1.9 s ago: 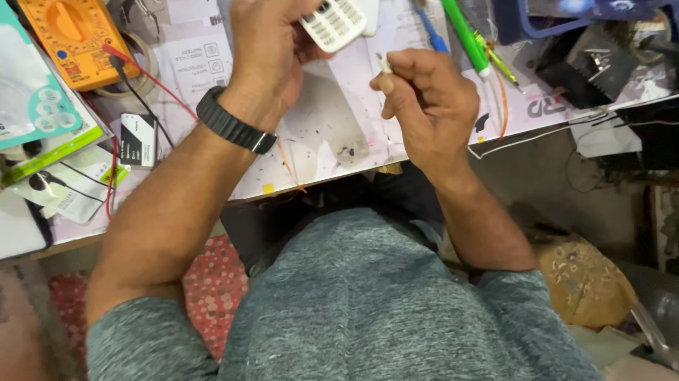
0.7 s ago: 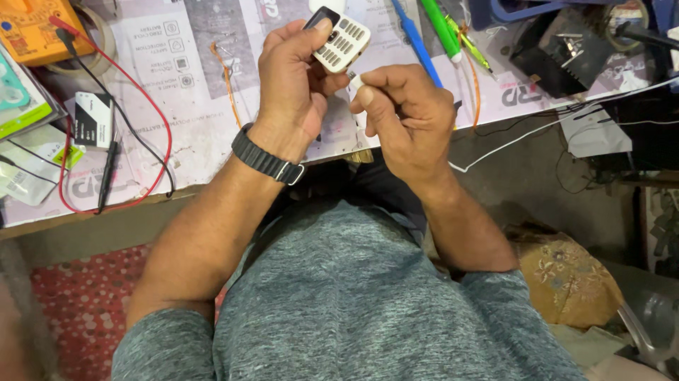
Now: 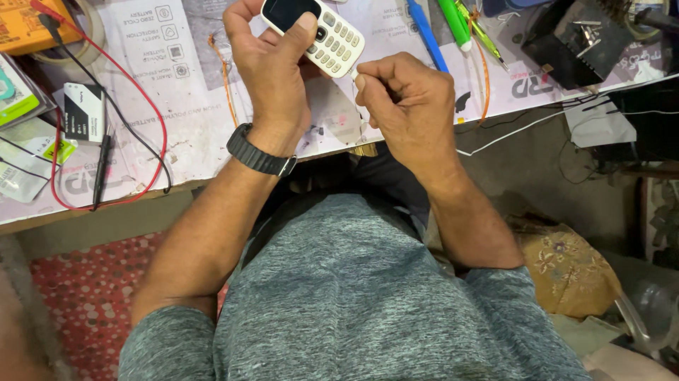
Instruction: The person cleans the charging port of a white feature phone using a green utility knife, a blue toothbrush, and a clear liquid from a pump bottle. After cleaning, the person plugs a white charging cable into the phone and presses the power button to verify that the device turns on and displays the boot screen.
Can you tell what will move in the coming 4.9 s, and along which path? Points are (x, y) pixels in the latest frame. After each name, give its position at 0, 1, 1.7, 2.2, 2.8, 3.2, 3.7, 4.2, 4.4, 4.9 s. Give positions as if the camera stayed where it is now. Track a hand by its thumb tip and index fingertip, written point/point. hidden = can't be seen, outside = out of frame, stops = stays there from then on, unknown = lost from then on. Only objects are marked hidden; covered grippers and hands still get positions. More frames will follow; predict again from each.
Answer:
white feature phone: (316, 31) (317, 27) (324, 30) (326, 29) (326, 32) (327, 31) (328, 33) (329, 25) (352, 26) (296, 67)
white charging cable: (355, 75) (357, 69) (359, 70) (359, 70) (359, 71) (359, 70) (359, 71) (384, 74) (399, 65) (359, 99)
left hand: (305, 19)/(271, 4) (310, 17)/outside (313, 15)/outside (315, 18)/outside (315, 17)/outside (316, 19)/outside (315, 19)/outside (308, 10)/outside (332, 11)/outside (280, 42)/(281, 24)
right hand: (360, 80)/(360, 72) (361, 75)/(361, 70) (360, 76)/(360, 68) (362, 75)/(362, 68) (359, 78)/(361, 70) (362, 75)/(363, 72) (361, 76)/(363, 72) (388, 74)/(388, 59) (366, 66)/(378, 50) (362, 102)/(367, 84)

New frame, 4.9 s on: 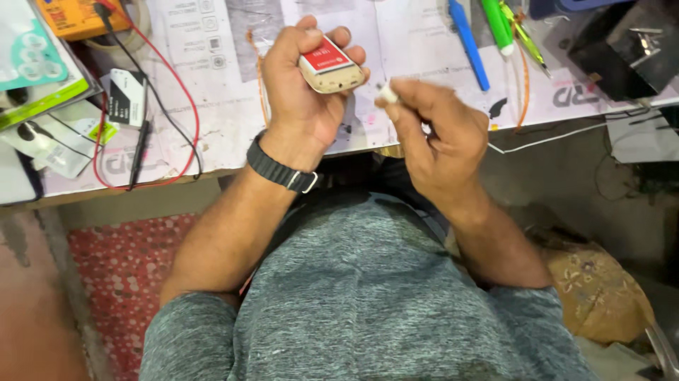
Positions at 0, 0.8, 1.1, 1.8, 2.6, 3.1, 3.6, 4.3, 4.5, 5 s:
white feature phone: (325, 60) (326, 73) (328, 73) (324, 70) (325, 66) (325, 67) (305, 64) (311, 49) (315, 42) (306, 36)
white charging cable: (387, 94) (375, 100) (360, 105) (368, 104) (372, 103) (368, 106) (390, 68) (376, 12) stops
green utility knife: (496, 23) (496, 23) (496, 23) (496, 23) (496, 23) (496, 23) (496, 23) (496, 23) outside (448, 20)
left hand: (311, 34)/(313, 17) (315, 49)/(322, 36) (318, 48)/(323, 35) (312, 50)/(302, 17) (319, 48)/(303, 24) (318, 48)/(300, 19) (299, 48)/(269, 2) (294, 27)/outside (298, 12)/outside (285, 5)/outside
right hand: (390, 98)/(397, 80) (381, 111)/(386, 102) (369, 114)/(373, 105) (376, 112)/(380, 102) (378, 111)/(385, 99) (375, 112)/(383, 103) (405, 73)/(411, 66) outside outside (455, 43)/(446, 33)

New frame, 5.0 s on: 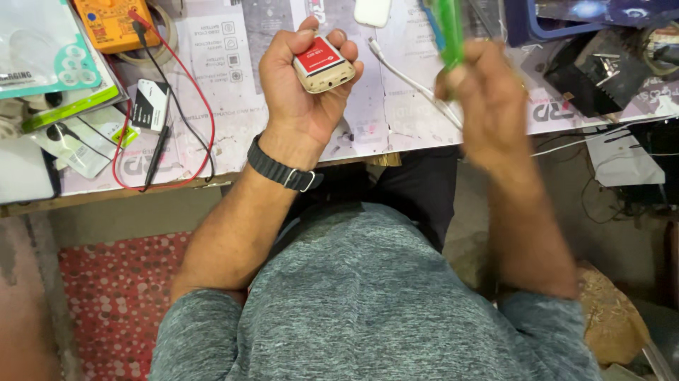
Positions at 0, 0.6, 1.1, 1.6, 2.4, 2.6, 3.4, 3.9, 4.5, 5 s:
white feature phone: (320, 60) (306, 58) (316, 62) (329, 66) (343, 82) (343, 83) (345, 92) stops
green utility knife: (451, 37) (382, 136) (403, 131) (464, 125) (418, 149) (420, 147) (401, 187) (396, 189) (393, 192) (399, 188)
left hand: (305, 34)/(313, 18) (287, 33)/(289, 9) (302, 33)/(312, 29) (317, 35)/(326, 37) (333, 50)/(345, 61) (333, 50)/(346, 61) (339, 58)/(349, 67) (341, 61)/(349, 67) (341, 61)/(351, 66) (340, 54)/(348, 61)
right hand: (448, 69)/(441, 62) (395, 157)/(386, 164) (413, 149)/(409, 140) (435, 175)/(462, 109) (406, 135)/(410, 121) (408, 133)/(412, 120) (374, 150)/(372, 142) (368, 149)/(373, 146) (362, 153)/(368, 148) (373, 148)/(374, 146)

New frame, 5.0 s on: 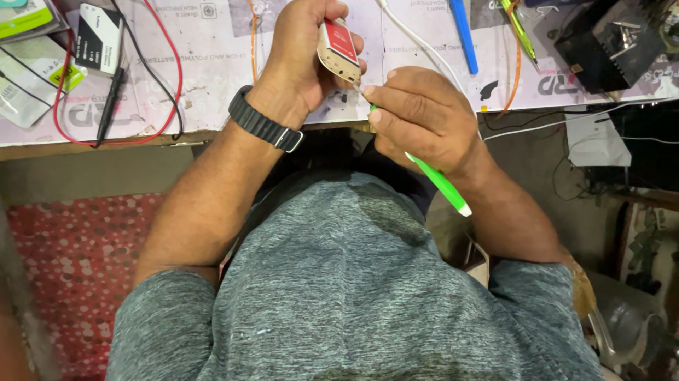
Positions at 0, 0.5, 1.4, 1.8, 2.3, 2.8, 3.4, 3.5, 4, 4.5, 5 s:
white feature phone: (338, 48) (336, 46) (339, 49) (338, 48) (340, 53) (343, 53) (341, 55) (342, 54) (342, 58) (326, 34) (322, 19)
green utility knife: (419, 163) (408, 168) (406, 173) (408, 173) (407, 166) (402, 181) (403, 180) (404, 181) (409, 178) (459, 149) (472, 110)
left hand: outside/(346, 8) (334, 3)/(344, 15) (339, 8)/(346, 16) (338, 6)/(345, 18) (339, 9)/(350, 20) (339, 5)/(349, 19) (339, 11)/(348, 21) (340, 8)/(351, 23) (341, 12)/(348, 22) outside outside
right hand: (373, 114)/(377, 111) (361, 121)/(368, 114) (362, 113)/(366, 110) (366, 118)/(371, 108) (362, 118)/(372, 114) (370, 136)/(366, 113) (362, 126)/(366, 116) (365, 132)/(367, 114) (366, 128)/(370, 117) (401, 117)/(414, 103) (424, 76)/(436, 62)

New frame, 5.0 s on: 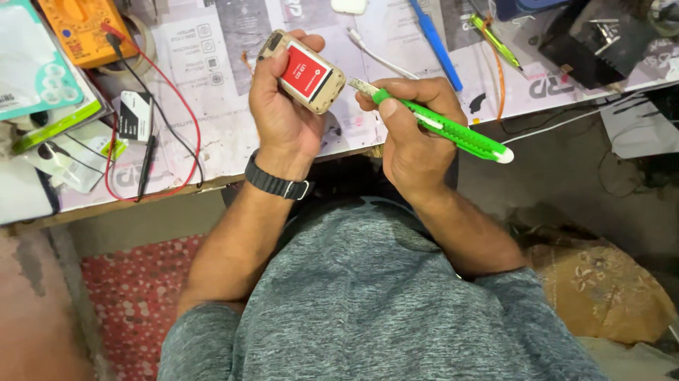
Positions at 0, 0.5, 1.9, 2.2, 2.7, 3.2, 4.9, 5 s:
white feature phone: (301, 72) (307, 70) (308, 70) (313, 66) (322, 65) (321, 63) (323, 68) (318, 64)
green utility knife: (439, 125) (438, 127) (438, 128) (438, 137) (429, 158) (445, 141) hidden hidden
left hand: (278, 53)/(295, 36) (280, 55)/(298, 33) (279, 57)/(295, 32) (284, 59)/(305, 37) (295, 59)/(317, 46) (296, 57)/(313, 42) (311, 48)/(322, 48) (304, 44)/(315, 41)

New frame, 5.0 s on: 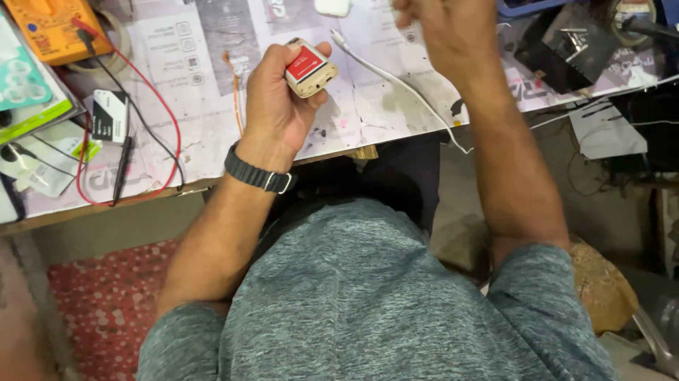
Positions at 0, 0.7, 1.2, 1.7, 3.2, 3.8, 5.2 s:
white feature phone: (307, 67) (294, 51) (306, 41) (321, 35) (316, 43) stops
blue toothbrush: hidden (345, 87) (369, 82) (375, 69) (374, 84) (376, 85) (374, 72)
left hand: (292, 46)/(303, 44) (269, 29)/(276, 23) (284, 16)/outside outside/(299, 1) (287, 12)/(299, 16) (286, 10)/(295, 10) (297, 17)/(291, 7)
right hand: outside (354, 112)/(344, 91) (370, 105)/(365, 86) (373, 88)/(385, 63) (382, 97)/(380, 79) (381, 97)/(382, 76) (370, 86)/(378, 66)

